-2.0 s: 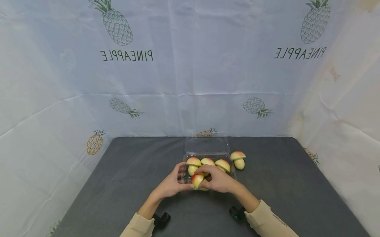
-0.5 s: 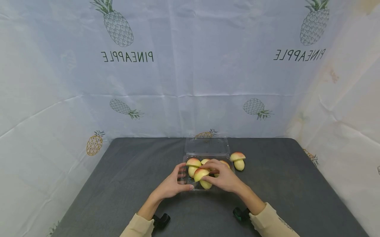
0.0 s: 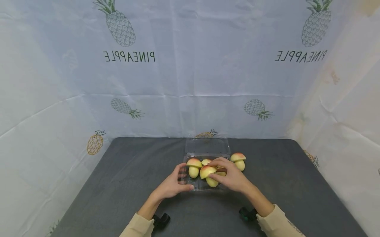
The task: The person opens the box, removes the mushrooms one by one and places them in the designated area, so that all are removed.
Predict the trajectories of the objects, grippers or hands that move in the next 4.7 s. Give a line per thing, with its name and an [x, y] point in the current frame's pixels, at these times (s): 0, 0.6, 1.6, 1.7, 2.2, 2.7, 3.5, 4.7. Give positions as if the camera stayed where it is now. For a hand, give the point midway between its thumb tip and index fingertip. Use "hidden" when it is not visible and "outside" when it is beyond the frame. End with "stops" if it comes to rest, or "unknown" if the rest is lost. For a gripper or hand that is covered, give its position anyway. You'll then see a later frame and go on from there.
yellow mushroom with reddish cap: [210, 176] [220, 172] [238, 163] [240, 162] [247, 157] [253, 156] [255, 159] [253, 161]
right hand: [208, 173] [219, 169] [241, 161] [243, 159] [253, 153] [258, 152] [260, 154] [260, 156]

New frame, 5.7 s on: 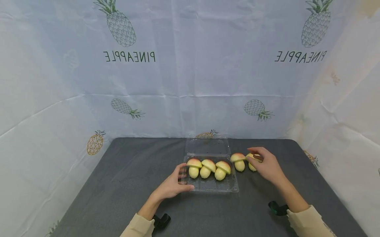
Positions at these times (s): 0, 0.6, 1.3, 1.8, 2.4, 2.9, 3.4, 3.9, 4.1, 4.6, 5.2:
yellow mushroom with reddish cap: [221, 170] [221, 170] [221, 170] [221, 170] [222, 170] [222, 170] [224, 168] [227, 167] [229, 167] [237, 166] [248, 161]
right hand: [249, 155] [237, 160] [228, 164] [223, 164] [220, 166] [220, 167] [223, 165] [226, 163] [228, 162] [237, 161] [250, 157]

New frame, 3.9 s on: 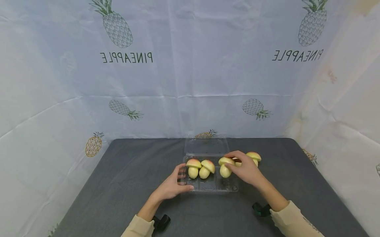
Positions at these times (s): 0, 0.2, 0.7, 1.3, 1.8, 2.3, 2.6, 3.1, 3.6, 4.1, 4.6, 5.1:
yellow mushroom with reddish cap: [226, 167] [228, 167] [236, 165] [247, 160] [256, 158] [264, 156] [268, 156] [269, 158] [269, 160] stops
right hand: [225, 162] [227, 162] [236, 161] [249, 156] [258, 153] [266, 151] [271, 152] [272, 154] [271, 156] [269, 157] stops

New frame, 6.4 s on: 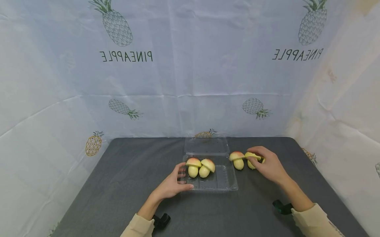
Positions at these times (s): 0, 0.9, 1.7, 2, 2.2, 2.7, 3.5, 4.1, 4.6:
right hand: [249, 156] [233, 159] [220, 164] [216, 165] [214, 165] [209, 164] [206, 164] [209, 164] [214, 163]

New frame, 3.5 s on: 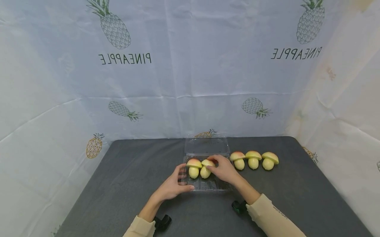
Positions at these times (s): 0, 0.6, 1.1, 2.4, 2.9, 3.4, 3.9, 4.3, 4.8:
yellow mushroom with reddish cap: [207, 169] [209, 169] [213, 168] [230, 167] [237, 167] [245, 163] [254, 159] [261, 158] [270, 158]
right hand: [206, 165] [209, 165] [214, 164] [232, 164] [239, 164] [249, 160] [259, 157] [266, 155] [274, 155]

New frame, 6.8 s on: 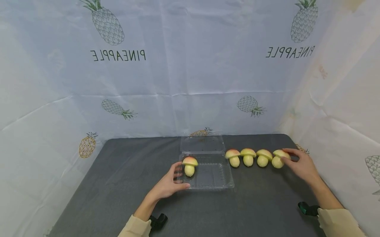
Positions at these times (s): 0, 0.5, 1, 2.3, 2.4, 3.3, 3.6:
right hand: [285, 155] [284, 157] [283, 158] [275, 151] [273, 151] [246, 151] [236, 152]

